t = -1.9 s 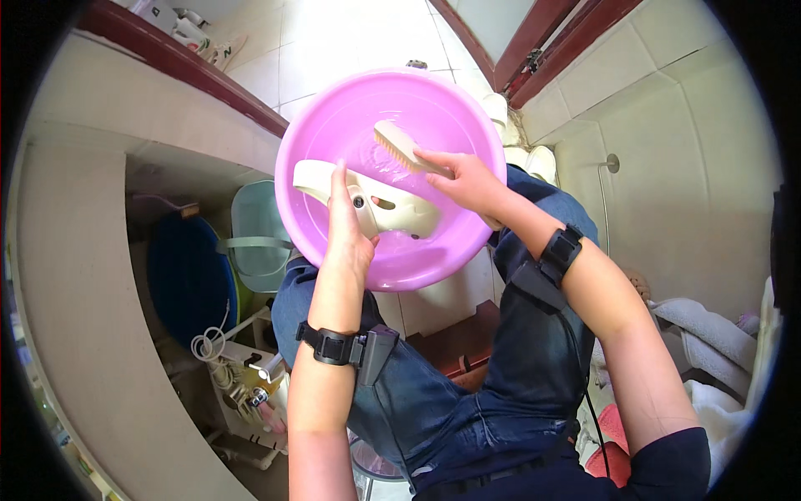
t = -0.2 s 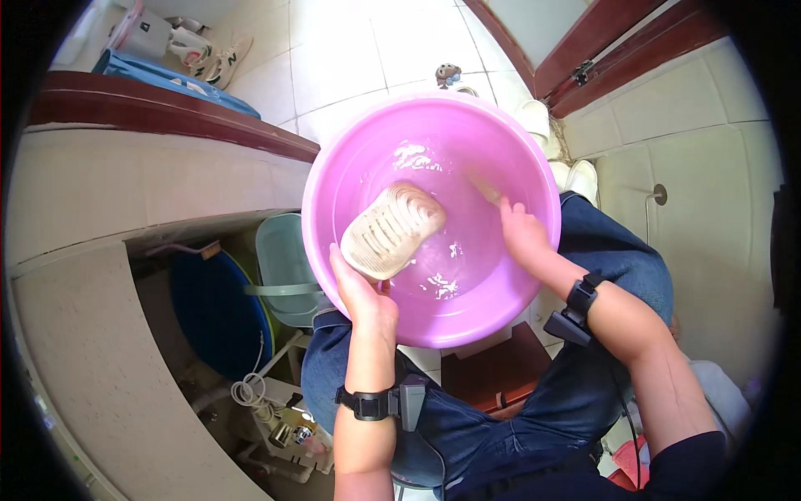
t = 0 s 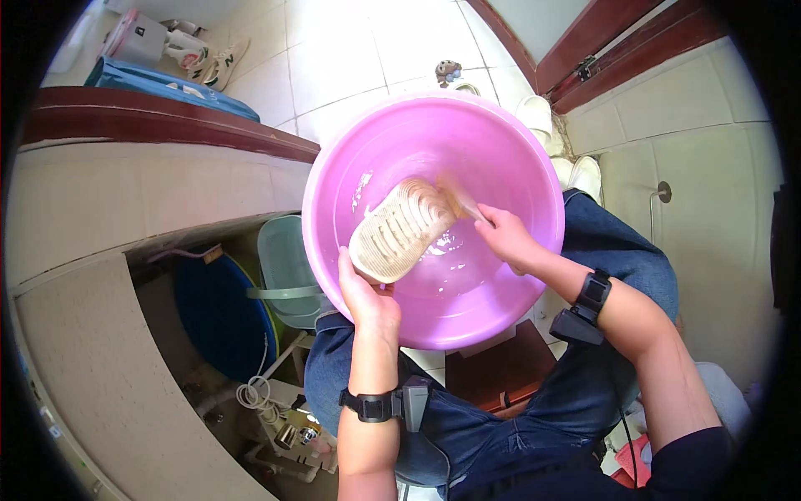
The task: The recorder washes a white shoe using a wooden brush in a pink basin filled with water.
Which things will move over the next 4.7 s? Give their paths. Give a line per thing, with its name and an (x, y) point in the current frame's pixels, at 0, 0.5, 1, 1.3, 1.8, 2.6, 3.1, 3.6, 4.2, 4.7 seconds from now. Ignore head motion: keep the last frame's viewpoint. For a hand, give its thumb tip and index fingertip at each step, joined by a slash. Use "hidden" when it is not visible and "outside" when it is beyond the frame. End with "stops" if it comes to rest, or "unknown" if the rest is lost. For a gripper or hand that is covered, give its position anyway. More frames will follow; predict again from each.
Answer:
white clog shoe: (400, 229) (406, 234) (391, 234) (392, 235) (385, 223) (395, 235) stops
wooden scrub brush: (463, 203) (402, 214) (424, 210) (440, 204) (460, 210) (427, 201) (402, 220) (460, 213) (419, 200) (462, 196)
right hand: (475, 226)/(474, 202) (457, 256)/(431, 226) (466, 247)/(444, 219) (475, 241)/(456, 216) (479, 237)/(472, 219) (461, 239)/(441, 214) (452, 258)/(429, 234) (478, 236)/(468, 224) (456, 234)/(436, 211) (488, 225)/(475, 205)

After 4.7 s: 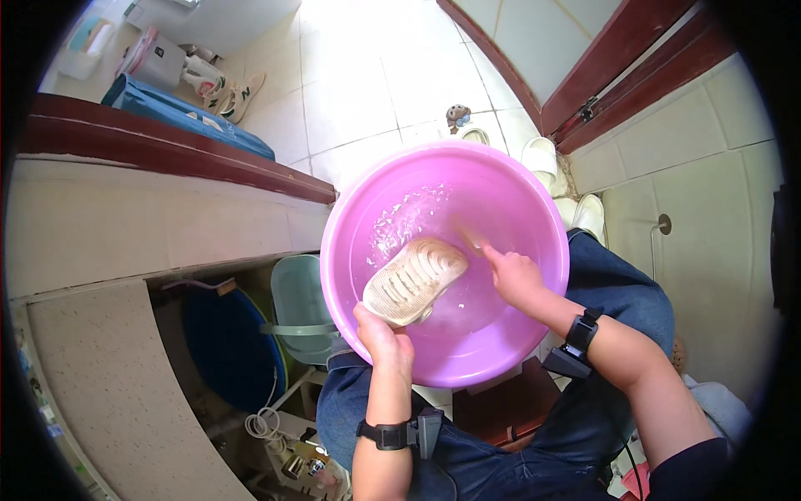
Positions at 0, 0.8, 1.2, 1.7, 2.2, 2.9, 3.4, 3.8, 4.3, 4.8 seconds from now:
white clog shoe: (413, 281) (405, 279) (418, 275) (414, 278) (400, 282) (412, 278) (409, 277) (416, 265) (403, 276) (400, 275)
wooden scrub brush: (473, 239) (439, 258) (445, 240) (484, 250) (445, 263) (467, 251) (444, 224) (388, 270) (422, 249) (479, 229)
left hand: (359, 299)/(375, 283) (354, 296)/(371, 280) (365, 290)/(382, 277) (360, 291)/(377, 280) (351, 297)/(368, 281) (356, 292)/(372, 278) (352, 294)/(371, 278) (360, 282)/(377, 261) (356, 283)/(375, 264) (343, 295)/(361, 270)
right hand: (498, 267)/(485, 248) (485, 284)/(459, 271) (480, 267)/(458, 254) (502, 275)/(490, 262) (488, 283)/(463, 275) (494, 274)/(481, 261) (475, 263)/(461, 238) (460, 313)/(424, 285) (470, 294)/(440, 268) (499, 265)/(485, 244)

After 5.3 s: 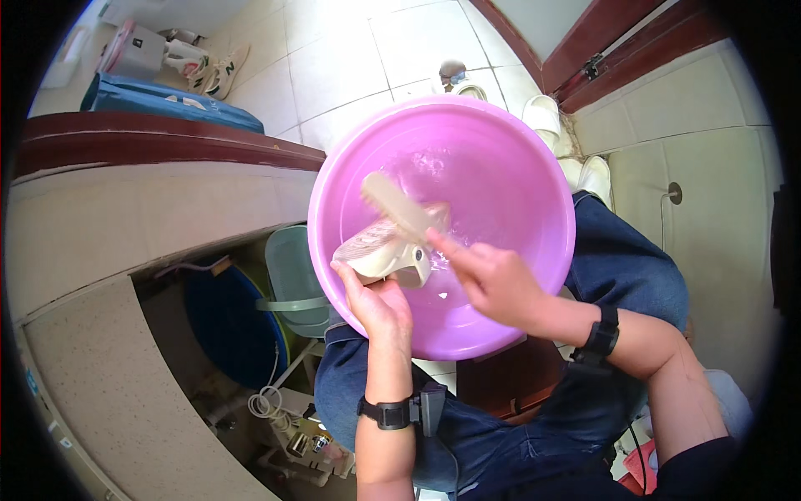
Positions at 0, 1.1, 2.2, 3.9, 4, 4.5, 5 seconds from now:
white clog shoe: (390, 247) (387, 248) (400, 246) (405, 250) (402, 255) (403, 249) (408, 246)
wooden scrub brush: (402, 209) (403, 224) (479, 203) (426, 229) (417, 242) (446, 220) (469, 219)
left hand: (329, 262)/(350, 238) (327, 264)/(347, 240) (338, 261)/(359, 245) (344, 259)/(361, 247) stops
right hand: (464, 269)/(437, 227) (457, 266)/(428, 242) (501, 231)/(484, 210) (471, 273)/(447, 247) (466, 286)/(440, 262) (483, 259)/(462, 241) (497, 244)/(480, 227)

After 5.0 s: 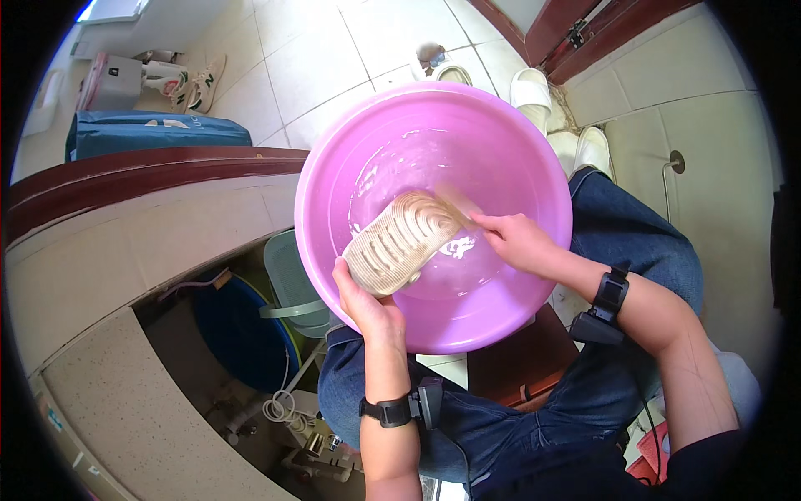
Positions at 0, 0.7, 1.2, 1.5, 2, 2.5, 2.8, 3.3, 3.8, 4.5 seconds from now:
wooden scrub brush: (461, 207) (441, 218) (440, 212) (458, 210) (445, 199) (433, 223) (457, 214) (440, 200) (419, 215) (447, 210)
left hand: (335, 260)/(352, 244) (338, 257)/(352, 246) (340, 258)/(353, 247) (344, 257)/(356, 247) (345, 260)/(356, 251) (349, 260)/(362, 250) (357, 258)/(367, 252) (348, 262)/(359, 251) stops
right hand: (493, 230)/(473, 214) (482, 242)/(457, 231) (476, 234)/(454, 224) (485, 230)/(467, 220) (484, 228)/(463, 211) (479, 245)/(452, 236) (487, 232)/(468, 219) (480, 229)/(458, 212) (457, 242)/(432, 217) (480, 228)/(457, 209)

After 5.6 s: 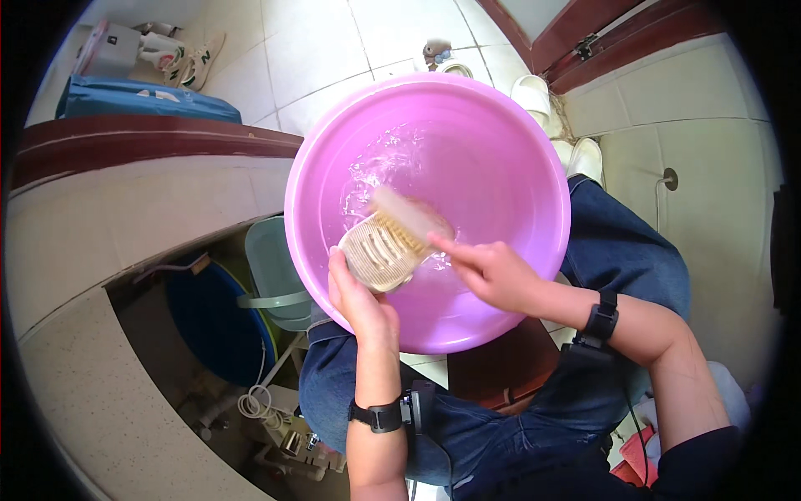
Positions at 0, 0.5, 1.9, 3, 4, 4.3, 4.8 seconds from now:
white clog shoe: (389, 247) (387, 247) (386, 245) (390, 241) (382, 243) (358, 241) (365, 241)
wooden scrub brush: (407, 217) (416, 223) (422, 227) (457, 218) (404, 225) (387, 211) (386, 206)
left hand: (329, 252)/(344, 238) (328, 252)/(342, 239) (318, 251)/(335, 241) (323, 251)/(342, 239) (318, 249)/(333, 235) (292, 241)/(301, 234) (304, 234)/(320, 222)
right hand: (459, 270)/(431, 238) (462, 273)/(437, 240) (470, 270)/(446, 237) (481, 240)/(465, 217) (443, 276)/(420, 241) (409, 261)/(389, 226) (392, 245)/(378, 225)

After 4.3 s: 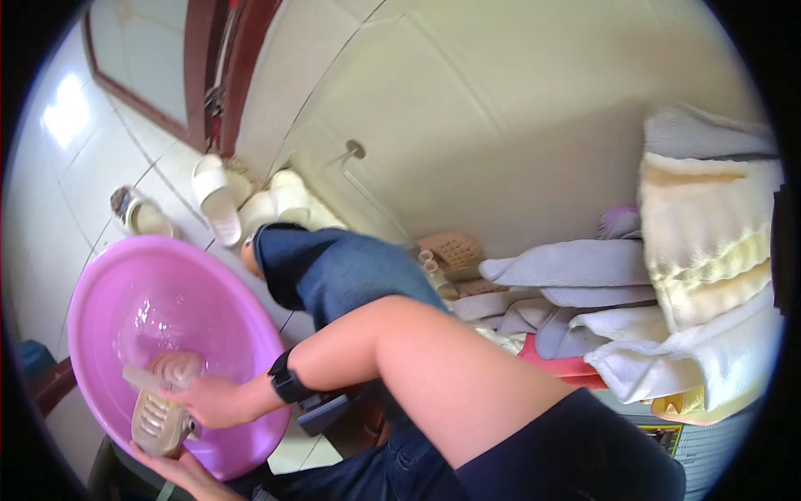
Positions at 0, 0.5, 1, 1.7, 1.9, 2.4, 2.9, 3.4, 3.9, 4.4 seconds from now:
wooden scrub brush: (148, 381) (150, 373) (160, 353) (162, 382) (159, 395) (162, 395) (186, 314) (149, 377) (173, 393) (193, 339)
left hand: (128, 440)/(133, 428) (130, 429)/(135, 410) (138, 440)/(142, 422) stops
right hand: (188, 405)/(159, 390) (174, 400)/(158, 390) (206, 367)/(175, 356) (216, 395)/(178, 385) (219, 404)/(177, 398) (225, 400)/(186, 396) (223, 330)/(199, 316) (209, 391)/(172, 379) (234, 403)/(197, 396) (231, 351)/(206, 343)

